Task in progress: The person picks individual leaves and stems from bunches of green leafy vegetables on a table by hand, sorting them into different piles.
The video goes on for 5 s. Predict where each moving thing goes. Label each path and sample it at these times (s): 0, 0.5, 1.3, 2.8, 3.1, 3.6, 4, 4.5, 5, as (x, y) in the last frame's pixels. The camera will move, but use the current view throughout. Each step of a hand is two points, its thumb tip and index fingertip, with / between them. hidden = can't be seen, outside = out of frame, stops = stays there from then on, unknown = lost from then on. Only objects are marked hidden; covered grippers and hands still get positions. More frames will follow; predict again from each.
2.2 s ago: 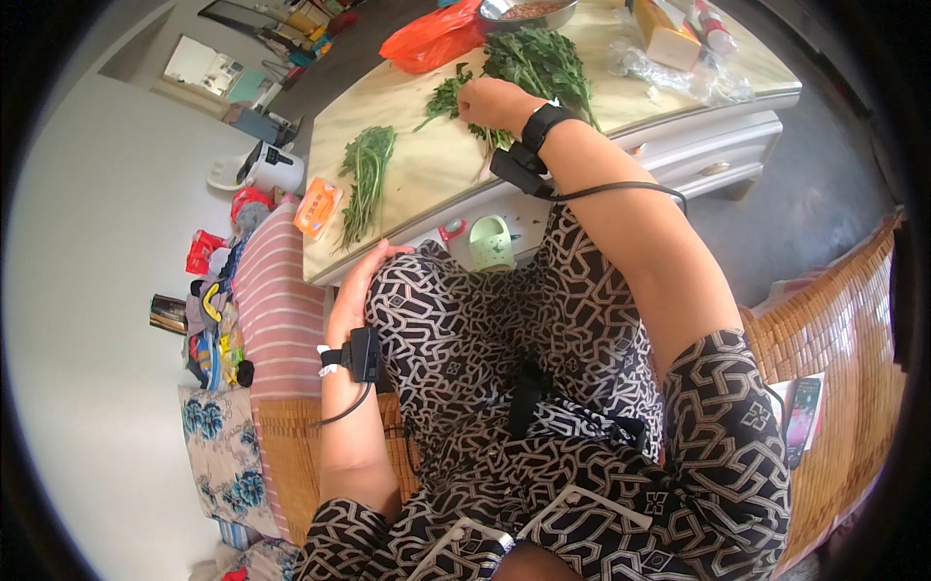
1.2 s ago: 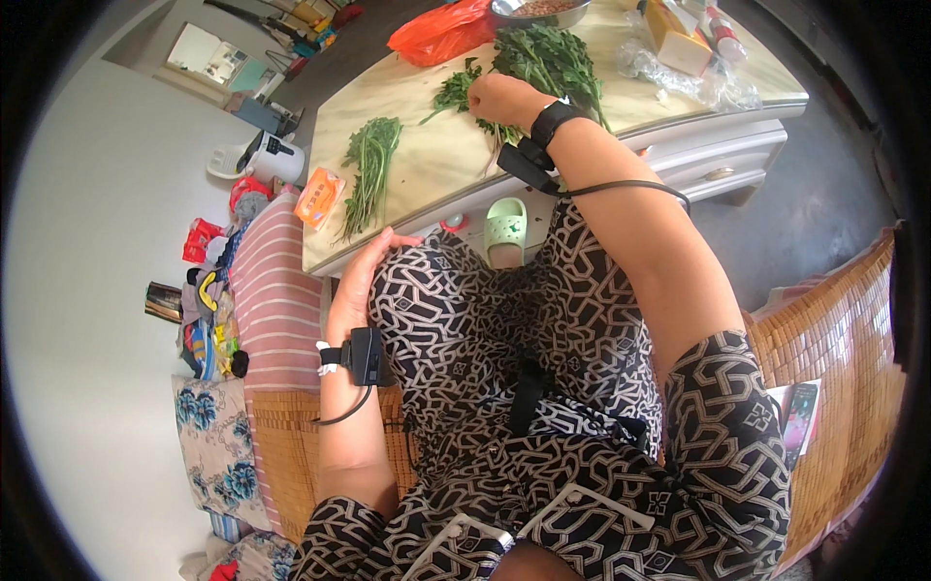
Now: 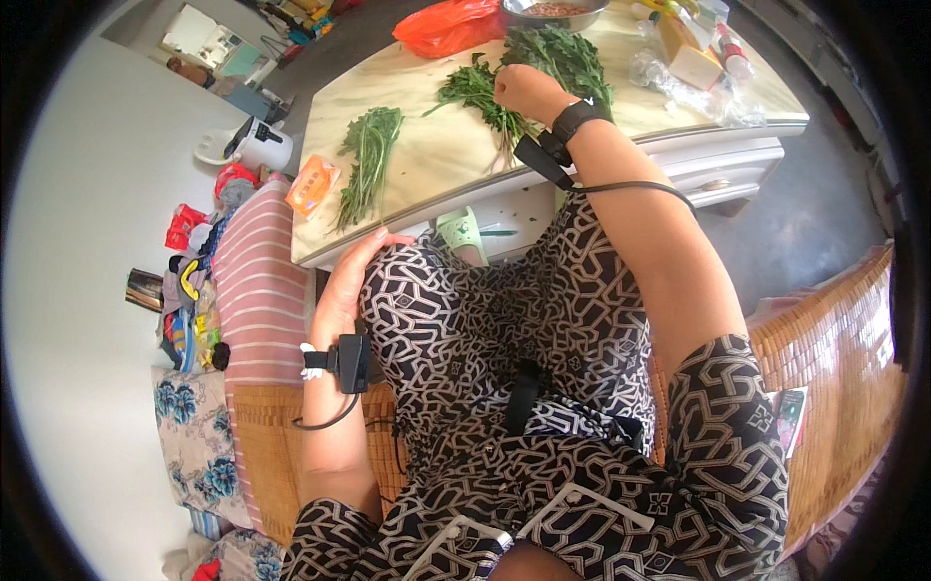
leafy green sprig: hidden hidden hidden (501, 90) (498, 88) (466, 111) (441, 117) (450, 119) (452, 121)
left hand: (385, 230)/(408, 242) (391, 228)/(413, 240) (415, 95)/(431, 94) (462, 117)/(478, 116) (465, 115)/(481, 116) (460, 105)/(474, 106) (454, 114)/(459, 112) (461, 123)/(470, 118) (460, 119)/(475, 117)
right hand: (499, 92)/(504, 91) (520, 91)/(521, 97) (525, 104)/(526, 103) (512, 85)/(520, 88) (510, 90)/(516, 84) (478, 120)/(480, 117) (523, 101)/(526, 100) (520, 110)/(527, 107) (519, 111)/(531, 107)

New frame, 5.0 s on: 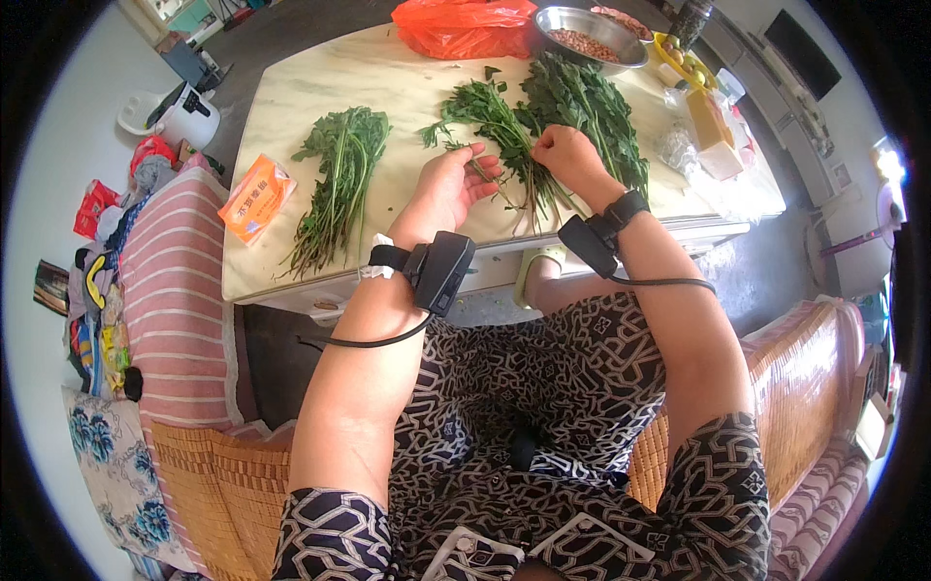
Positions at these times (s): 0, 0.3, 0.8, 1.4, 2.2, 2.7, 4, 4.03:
leafy green sprig: (455, 147) (455, 146) (462, 146) (473, 145) (369, 101) (341, 138) hidden hidden
left hand: (469, 148)/(483, 148) (470, 148)/(486, 149) (468, 148)/(490, 149) (464, 140)/(487, 139) (367, 115)/(380, 122) (338, 151)/(328, 154) (442, 125)/(444, 127) (443, 126)/(445, 128)
right hand: (533, 153)/(544, 150) (531, 154)/(541, 152) (531, 129)/(535, 131) (497, 173)/(505, 176) (496, 170)/(497, 174) (503, 168)/(502, 170) (533, 155)/(537, 153) (533, 155)/(537, 153)

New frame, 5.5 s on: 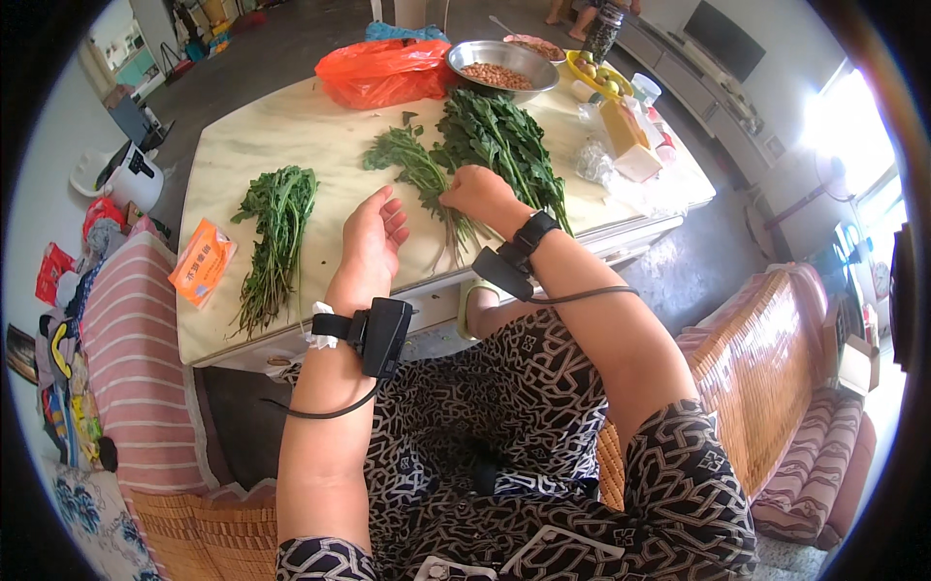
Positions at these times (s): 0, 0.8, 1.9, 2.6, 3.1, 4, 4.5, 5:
leafy green sprig: hidden hidden (427, 150) (405, 131) (367, 159) (371, 177) (365, 177) (373, 177)
left hand: (383, 192)/(388, 189) (378, 194)/(387, 190) (384, 191)/(393, 190) (392, 185)/(398, 179) (403, 181)/(402, 172) (401, 175)/(412, 172) (379, 179)/(390, 174) (390, 183)/(402, 179)
right hand: (445, 201)/(459, 196) (447, 203)/(462, 206) (450, 172)/(453, 168) (446, 166)/(450, 162) (436, 189)/(436, 183) (439, 185)/(443, 189) (450, 200)/(463, 198) (448, 183)/(458, 182)

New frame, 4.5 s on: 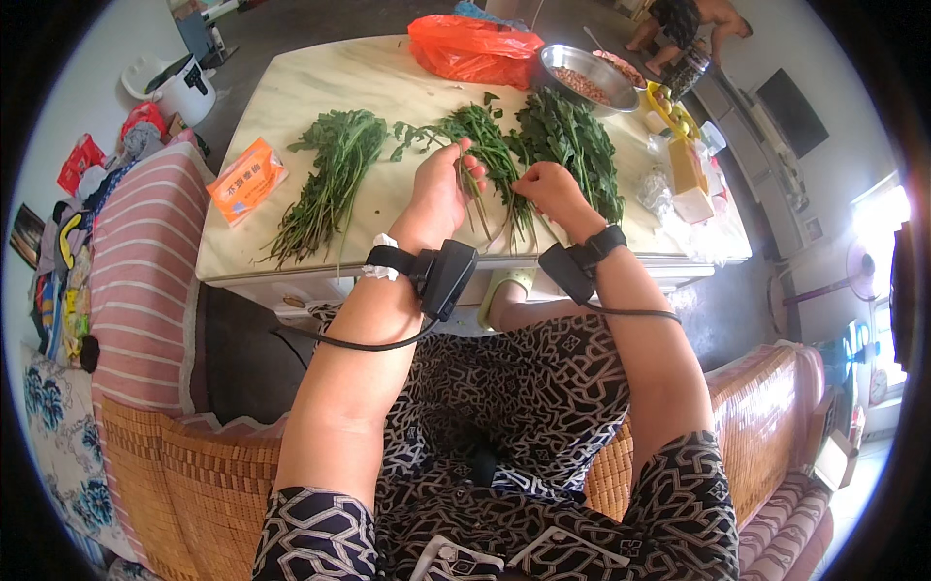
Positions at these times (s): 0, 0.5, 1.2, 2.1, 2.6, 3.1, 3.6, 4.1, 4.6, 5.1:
leafy green sprig: (442, 141) (449, 143) (458, 140) (404, 101) (349, 135) (345, 135) (345, 132) hidden hidden hidden
left hand: (456, 146)/(467, 145) (464, 154)/(476, 154) (473, 152)/(484, 157) (415, 120)/(413, 123) (341, 157)/(337, 150) (337, 165)/(325, 150) (344, 174)/(337, 166) (364, 132)/(355, 130) (461, 139)/(461, 143) (463, 142)/(459, 149)
right hand: (515, 187)/(527, 189) (519, 170)/(527, 173) (485, 178)/(492, 182) (491, 174)/(493, 172) (495, 174)/(495, 173) (508, 173)/(506, 173) (518, 170)/(516, 173) (537, 176)/(537, 181) (517, 192)/(528, 191) (518, 191)/(528, 192)

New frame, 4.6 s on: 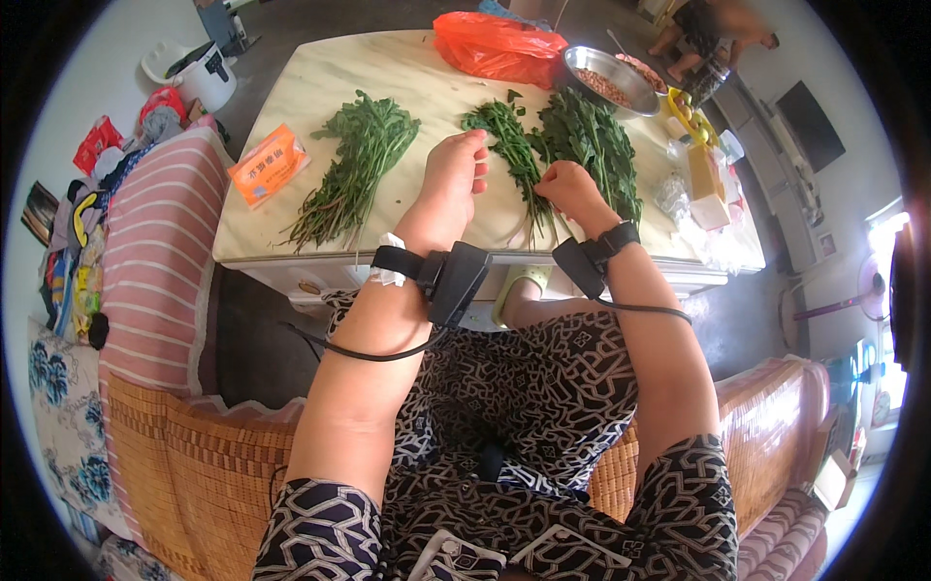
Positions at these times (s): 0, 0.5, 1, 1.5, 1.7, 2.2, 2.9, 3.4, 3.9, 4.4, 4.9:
leafy green sprig: hidden hidden hidden (530, 151) (528, 145) (530, 142) (539, 131) (565, 108) (560, 98) (482, 123) (460, 126)
left hand: (484, 133)/(483, 138) (485, 137)/(482, 143) (486, 140)/(488, 143) (493, 142)/(492, 146) (490, 143)/(491, 147) (490, 150)/(500, 148) (522, 163)/(526, 164) (526, 177)/(524, 181) (525, 151)/(531, 152) (486, 119)/(507, 121) (467, 123)/(487, 124)
right hand: (536, 189)/(547, 189) (537, 188)/(547, 190) (544, 189)/(550, 191) (547, 172)/(549, 171) (548, 162)/(549, 162) (549, 158)/(552, 157) (558, 143)/(562, 133) (587, 117)/(589, 107) (579, 118)/(580, 109) (529, 162)/(527, 162) (555, 192)/(562, 196)

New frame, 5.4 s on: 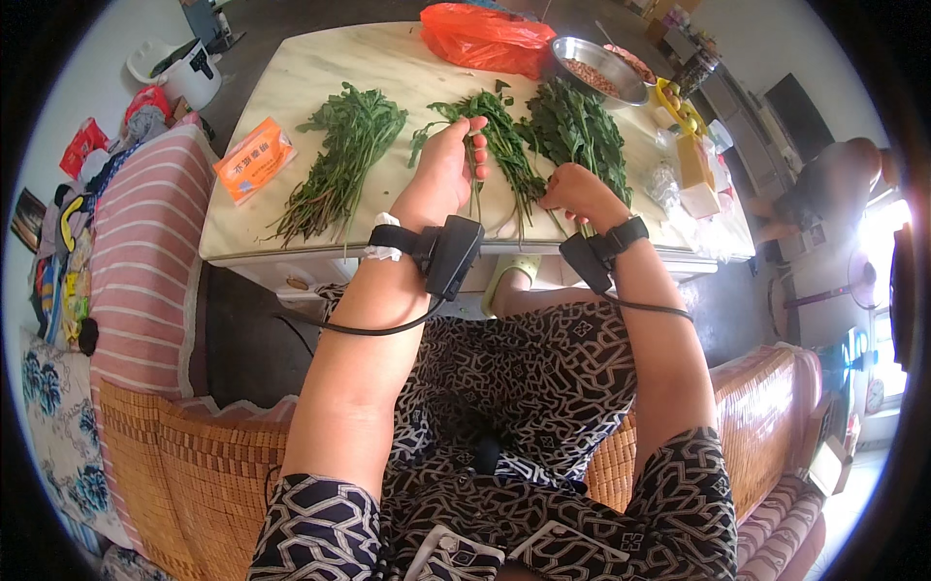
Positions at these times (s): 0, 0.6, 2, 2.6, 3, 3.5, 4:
leafy green sprig: (457, 123) (462, 125) (449, 94) (365, 108) (366, 108) hidden hidden
left hand: (466, 120)/(484, 124) (470, 123)/(488, 127) (464, 113)/(471, 119) (362, 125)/(353, 125) (354, 134)/(352, 118) (353, 145)/(359, 140) (460, 124)/(459, 122)
right hand: (546, 204)/(554, 202) (550, 164)/(552, 168) (519, 172)/(521, 184) (520, 171)/(519, 180) (530, 166)/(530, 174) (556, 158)/(556, 163) (557, 177)/(556, 178)

